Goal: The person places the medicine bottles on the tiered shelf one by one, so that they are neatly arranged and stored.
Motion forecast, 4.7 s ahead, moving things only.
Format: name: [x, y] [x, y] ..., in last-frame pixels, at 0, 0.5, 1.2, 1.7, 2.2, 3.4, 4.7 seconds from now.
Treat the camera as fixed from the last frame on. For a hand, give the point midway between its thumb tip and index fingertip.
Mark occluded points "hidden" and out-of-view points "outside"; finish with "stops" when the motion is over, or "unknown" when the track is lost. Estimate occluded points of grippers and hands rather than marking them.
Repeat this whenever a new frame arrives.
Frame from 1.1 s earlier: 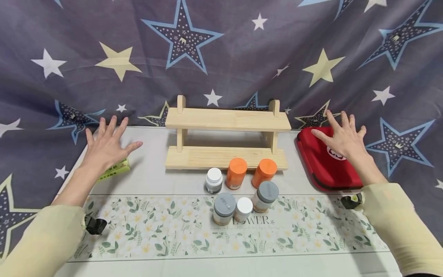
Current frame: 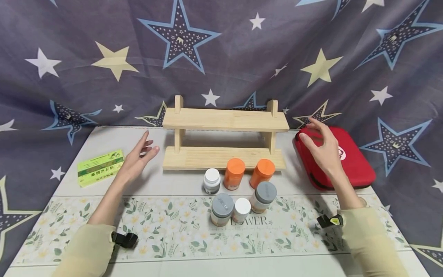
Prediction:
orange medicine bottle: [262, 173] [262, 173] [262, 173] [262, 173] [263, 173] [274, 147] [229, 101]
left hand: [148, 137] [161, 145] [168, 152] stops
right hand: [299, 126] [281, 144] [264, 163] [261, 168] [261, 168] [274, 138] [226, 88]

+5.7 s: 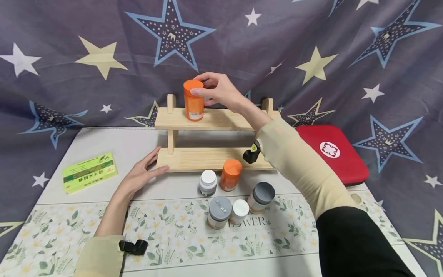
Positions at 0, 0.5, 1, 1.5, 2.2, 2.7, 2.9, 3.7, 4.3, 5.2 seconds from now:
gray-capped medicine bottle: [261, 197] [261, 197] [261, 197] [261, 197] [261, 197] [261, 197] [261, 197] [261, 198] [259, 196] [266, 162]
right hand: [189, 87] [192, 86] [221, 89] [243, 113] [261, 159] [260, 181] [260, 186] [258, 193] [258, 190] [266, 155]

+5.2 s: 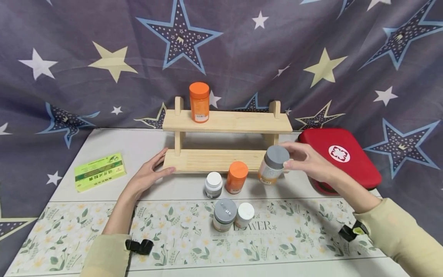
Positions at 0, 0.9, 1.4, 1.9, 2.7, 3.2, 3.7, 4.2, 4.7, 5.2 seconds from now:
gray-capped medicine bottle: [273, 165] [261, 121] [244, 103] [234, 101] stops
right hand: [272, 157] [260, 112] [243, 94] [233, 91] [230, 95] [238, 93] [254, 114] [257, 149] [251, 176] [248, 196]

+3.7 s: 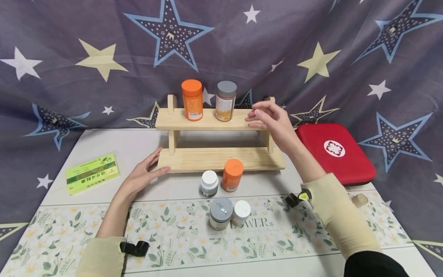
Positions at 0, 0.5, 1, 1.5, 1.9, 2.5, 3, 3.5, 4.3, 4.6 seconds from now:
small white medicine bottle: [240, 212] [240, 212] [240, 212] [240, 212] [240, 212] [240, 211] [247, 202] [257, 186] [266, 149] [269, 134]
right hand: [248, 110] [251, 146] [246, 174] [243, 194] [238, 206] [236, 208] [243, 197] [255, 181] [263, 142] [266, 128]

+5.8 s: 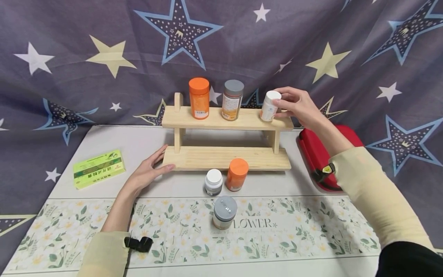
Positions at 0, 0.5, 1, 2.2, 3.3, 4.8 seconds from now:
right hand: [267, 99] [264, 99] [265, 99] [264, 129] [235, 162] [235, 166]

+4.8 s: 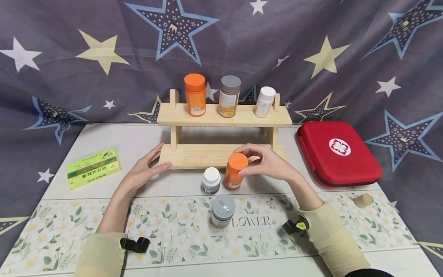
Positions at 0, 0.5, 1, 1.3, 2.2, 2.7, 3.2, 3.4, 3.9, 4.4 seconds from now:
orange medicine bottle: [235, 171] [236, 163] [229, 147] [219, 143] [202, 139] [197, 143] stops
right hand: [232, 164] [232, 155] [224, 139] [215, 134] [196, 131] [190, 136] [190, 135] [192, 134] [205, 135] [222, 149]

